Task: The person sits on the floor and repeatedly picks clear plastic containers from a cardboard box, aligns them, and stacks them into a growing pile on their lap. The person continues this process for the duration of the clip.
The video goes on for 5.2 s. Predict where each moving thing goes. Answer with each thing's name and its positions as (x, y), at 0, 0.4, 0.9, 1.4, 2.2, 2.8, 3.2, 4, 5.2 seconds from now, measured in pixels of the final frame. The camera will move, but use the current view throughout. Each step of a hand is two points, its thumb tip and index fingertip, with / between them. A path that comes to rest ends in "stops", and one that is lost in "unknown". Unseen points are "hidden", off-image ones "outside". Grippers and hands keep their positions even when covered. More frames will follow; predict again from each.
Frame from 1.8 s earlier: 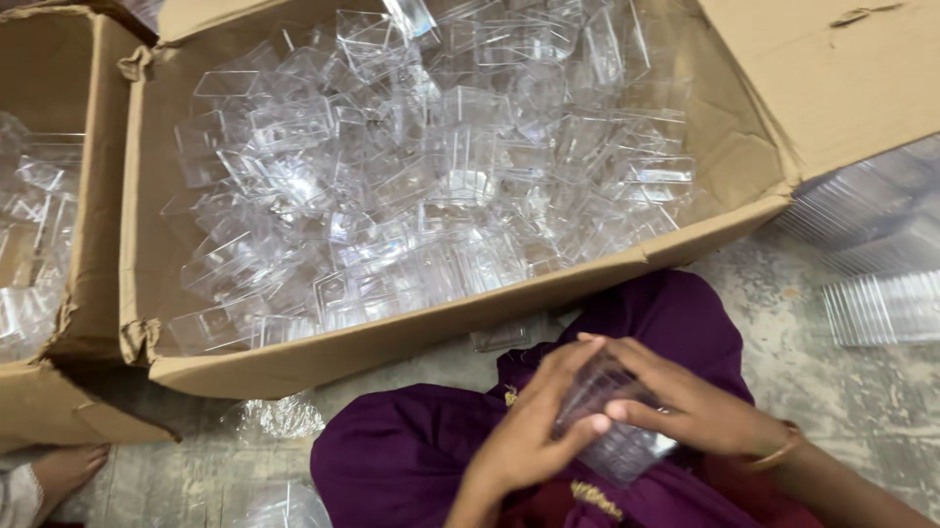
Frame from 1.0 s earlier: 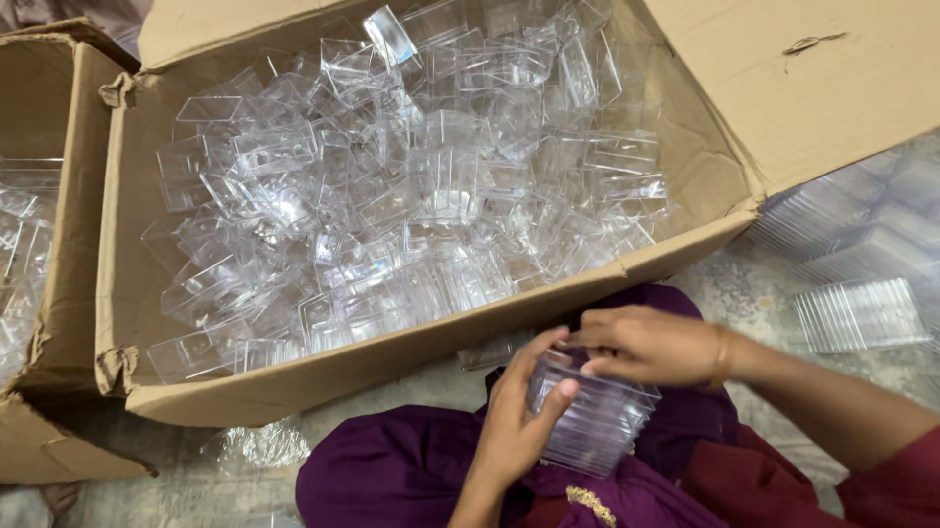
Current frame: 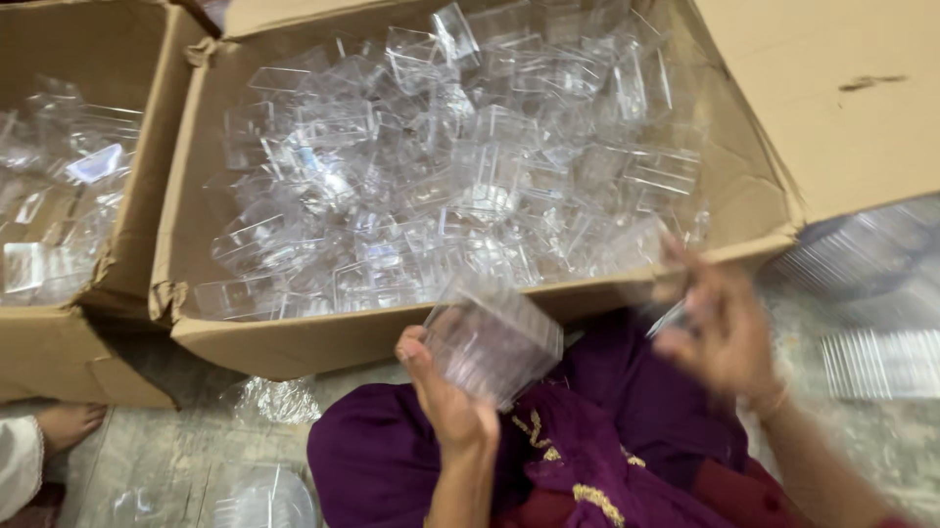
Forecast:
stack of clear plastic containers: (492, 345) (621, 311) (702, 327) (646, 301) (788, 307) (665, 334) (752, 307) (660, 288) (712, 268)
clear plastic container: (640, 271) (582, 275) hidden hidden hidden hidden hidden hidden hidden
clear plastic container: hidden hidden (447, 258) (551, 388) hidden hidden hidden hidden hidden
clear plastic container: hidden hidden hidden hidden (504, 233) (584, 345) hidden hidden hidden
clear plastic container: hidden hidden hidden hidden hidden hidden (473, 247) (568, 324) hidden
left hand: (411, 347)/(433, 334) (574, 325)/(556, 300) (477, 260)/(457, 230) (514, 358)/(532, 318) (529, 233)/(519, 193) (598, 347)/(572, 313) (505, 232)/(482, 226) (595, 351)/(560, 314) (430, 251)/(424, 234)
right hand: (654, 331)/(687, 285) (653, 348)/(705, 269) (695, 374)/(709, 308) (649, 352)/(660, 297) (759, 355)/(796, 319) (660, 385)/(661, 354) (727, 368)/(715, 351) (660, 328)/(672, 295) (700, 317)/(718, 288)

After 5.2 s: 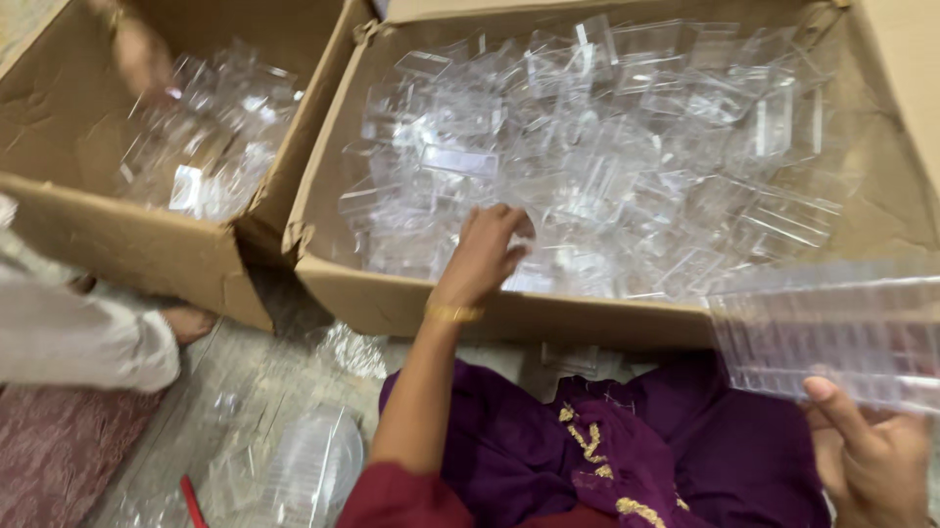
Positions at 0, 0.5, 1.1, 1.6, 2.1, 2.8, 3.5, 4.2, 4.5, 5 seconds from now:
stack of clear plastic containers: (830, 334) (890, 363) (751, 446) (695, 514) outside (610, 403) (569, 384) (616, 417) (640, 459) (613, 453)
clear plastic container: (507, 249) (610, 256) (775, 373) hidden hidden hidden hidden hidden hidden hidden
clear plastic container: hidden hidden hidden hidden hidden hidden (704, 122) (716, 304) (677, 373) hidden
left hand: (522, 250)/(521, 233) (580, 300)/(590, 300) (737, 404)/(709, 396) (689, 441)/(671, 453) (694, 454)/(678, 404) (584, 383)/(572, 326) (525, 366)/(522, 319) (584, 371)/(587, 315) (603, 404)/(599, 337) (568, 399)/(570, 355)
right hand: (802, 383)/(832, 357) (848, 408)/(904, 360) (777, 494)/(775, 396) (797, 498)/(769, 418) (848, 361)/(844, 343) (702, 201)/(693, 211) (685, 152)/(681, 116) (690, 244)/(677, 233) (630, 352)/(615, 325) (766, 197)/(775, 152)

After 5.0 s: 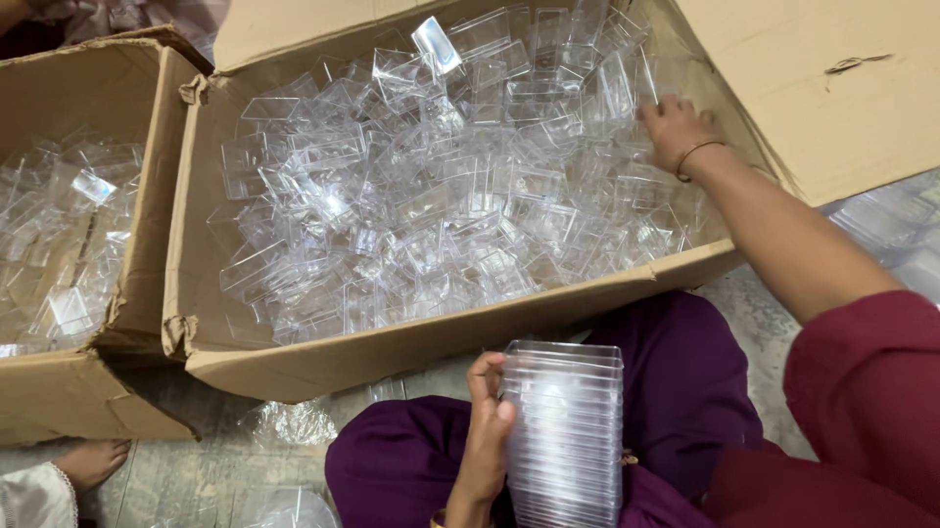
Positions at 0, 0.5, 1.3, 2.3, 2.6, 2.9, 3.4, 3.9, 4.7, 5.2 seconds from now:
stack of clear plastic containers: (566, 436) (584, 441) (551, 427) (541, 404) (543, 402) (535, 394) (547, 421) (556, 418) (618, 441) (639, 386)
clear plastic container: (664, 88) (566, 329) hidden hidden hidden hidden hidden hidden hidden hidden
clear plastic container: hidden hidden hidden (476, 180) (528, 326) hidden hidden hidden hidden hidden
clear plastic container: hidden hidden hidden hidden hidden (415, 166) (439, 162) (532, 336) hidden hidden
clear plastic container: hidden hidden hidden hidden hidden hidden hidden (545, 112) (620, 308) hidden
left hand: (509, 400)/(503, 354) (526, 349)/(497, 300) (496, 355)/(477, 320) (480, 341)/(456, 311) (491, 353)/(470, 306) (485, 353)/(492, 356) (481, 349)/(490, 358) (501, 383)/(477, 334) (571, 357)/(555, 300) (600, 439)/(563, 365)
right hand: (636, 149)/(631, 106) (568, 291)/(556, 291) (548, 229)/(531, 218) (489, 160)/(499, 154) (532, 349)/(540, 330) (433, 177)/(433, 167) (459, 178)/(458, 139) (522, 155)/(504, 114) (634, 302)/(594, 278) (698, 301)/(685, 252)

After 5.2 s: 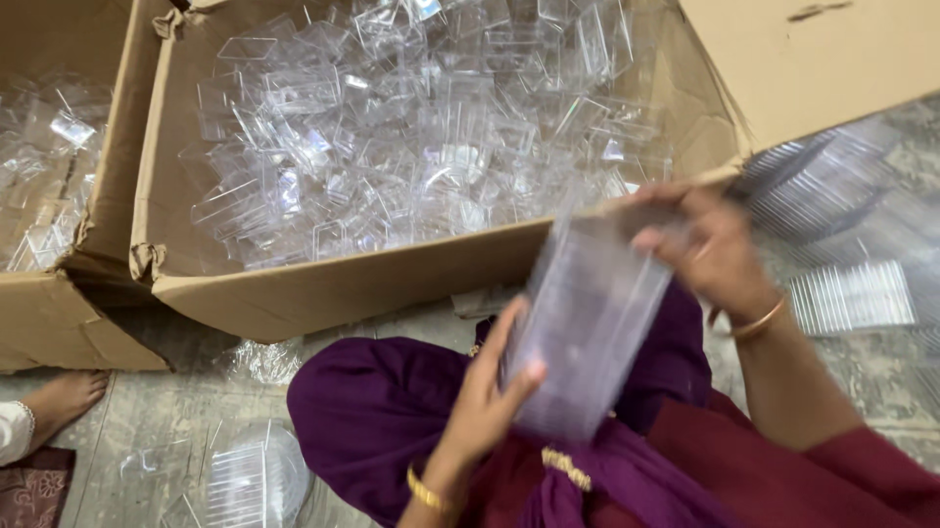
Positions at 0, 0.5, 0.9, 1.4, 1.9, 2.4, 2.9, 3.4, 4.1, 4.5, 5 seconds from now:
stack of clear plastic containers: (585, 323) (605, 132) (558, 165) (544, 158) (622, 254) (616, 357) (625, 350) (616, 355) (613, 421) (575, 415) (451, 271)
short stack of clear plastic containers: hidden hidden hidden hidden hidden hidden hidden hidden (795, 267) (846, 296) (816, 245)
left hand: (545, 371)/(520, 308) (587, 259)/(509, 174) (544, 264)/(511, 172) (602, 249)/(557, 197) (583, 258)/(554, 184) (574, 330)/(572, 257) (567, 352)/(569, 272) (568, 336)/(556, 258) (596, 337)/(599, 296) (535, 380)/(545, 347) (405, 249)/(397, 228)
right hand: (642, 240)/(636, 196) (625, 297)/(655, 208) (634, 289)/(642, 207) (607, 317)/(645, 264) (667, 339)/(680, 270) (715, 335)/(702, 247) (740, 313)/(732, 229) (713, 371)/(720, 268) (777, 303)/(829, 266) (798, 305)/(906, 346) (624, 164)/(616, 153)

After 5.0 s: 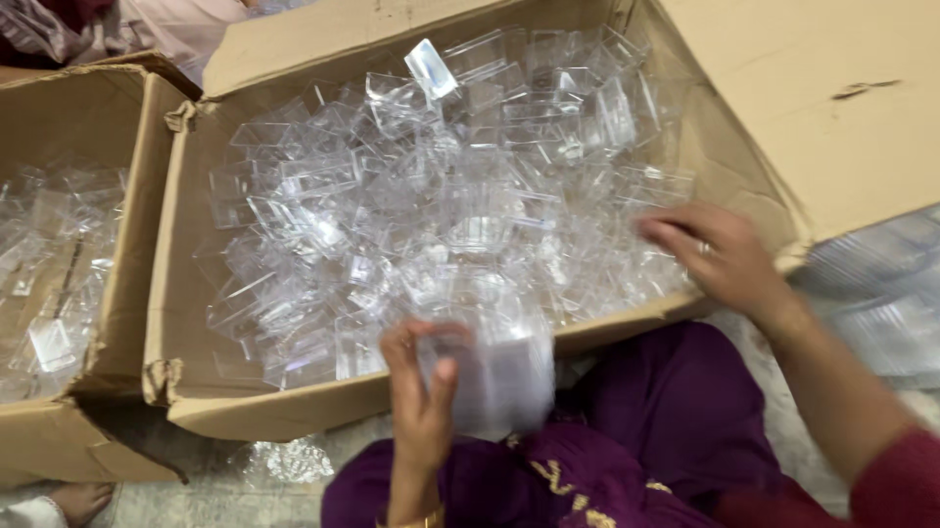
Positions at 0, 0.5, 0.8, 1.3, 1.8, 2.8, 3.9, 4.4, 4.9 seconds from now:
stack of clear plastic containers: (492, 374) (454, 291) (469, 300) (395, 275) (350, 295) (391, 294) (529, 444) (497, 437) (491, 434)
clear plastic container: hidden (518, 146) (480, 249) hidden hidden hidden hidden hidden hidden
clear plastic container: hidden hidden hidden (631, 109) (637, 112) (398, 253) hidden hidden hidden
clear plastic container: hidden hidden hidden hidden hidden hidden (537, 366) (494, 390) hidden
left hand: (443, 357)/(430, 326) (431, 259)/(408, 236) (443, 260)/(425, 211) (344, 267)/(321, 234) (302, 286)/(279, 259) (369, 282)/(348, 241) (466, 405)/(460, 355) (440, 416)/(444, 362) (424, 431)/(443, 381)
right hand: (663, 239)/(652, 226) (547, 128)/(539, 125) (471, 239)/(468, 240) (618, 125)/(644, 86) (635, 96)/(647, 60) (437, 267)/(400, 215) (549, 344)/(512, 316) (506, 413)/(484, 365) (519, 191)/(485, 171)

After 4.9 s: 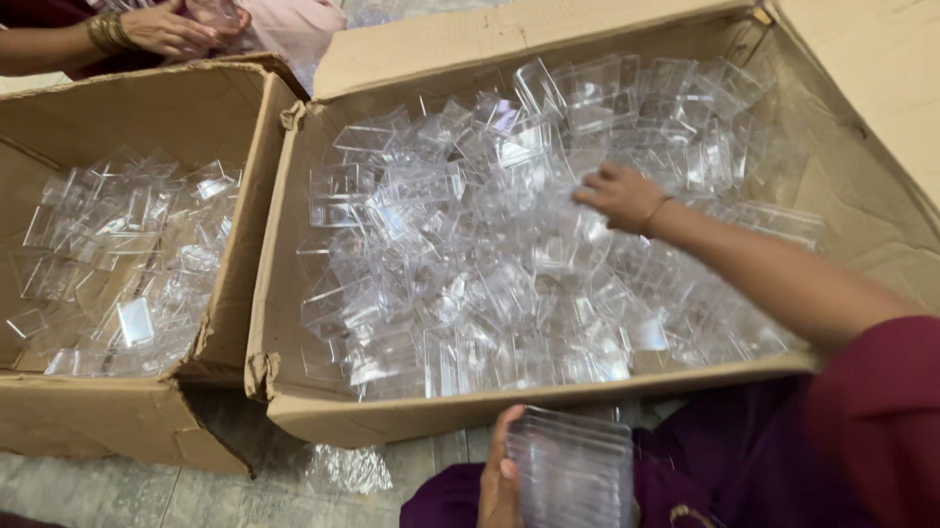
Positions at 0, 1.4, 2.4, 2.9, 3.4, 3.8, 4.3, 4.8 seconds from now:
stack of clear plastic containers: (573, 472) outside outside (495, 496) (561, 504) (624, 493) (664, 393) (703, 357)
clear plastic container: hidden hidden (394, 343) (498, 377) (588, 363) (652, 387) hidden hidden
left hand: (504, 460)/(518, 407) (634, 514)/(625, 445) outside/(425, 456) (455, 505)/(411, 441) (517, 482)/(496, 412) (593, 482)/(555, 402) (604, 398)/(553, 321) (691, 402)/(645, 319)
right hand: (603, 217)/(571, 195) (750, 517)/(721, 465) (408, 349)/(376, 321) (508, 346)/(482, 338) (606, 363)/(578, 355) (670, 376)/(629, 361) (765, 453)/(690, 334) (787, 459)/(786, 357)

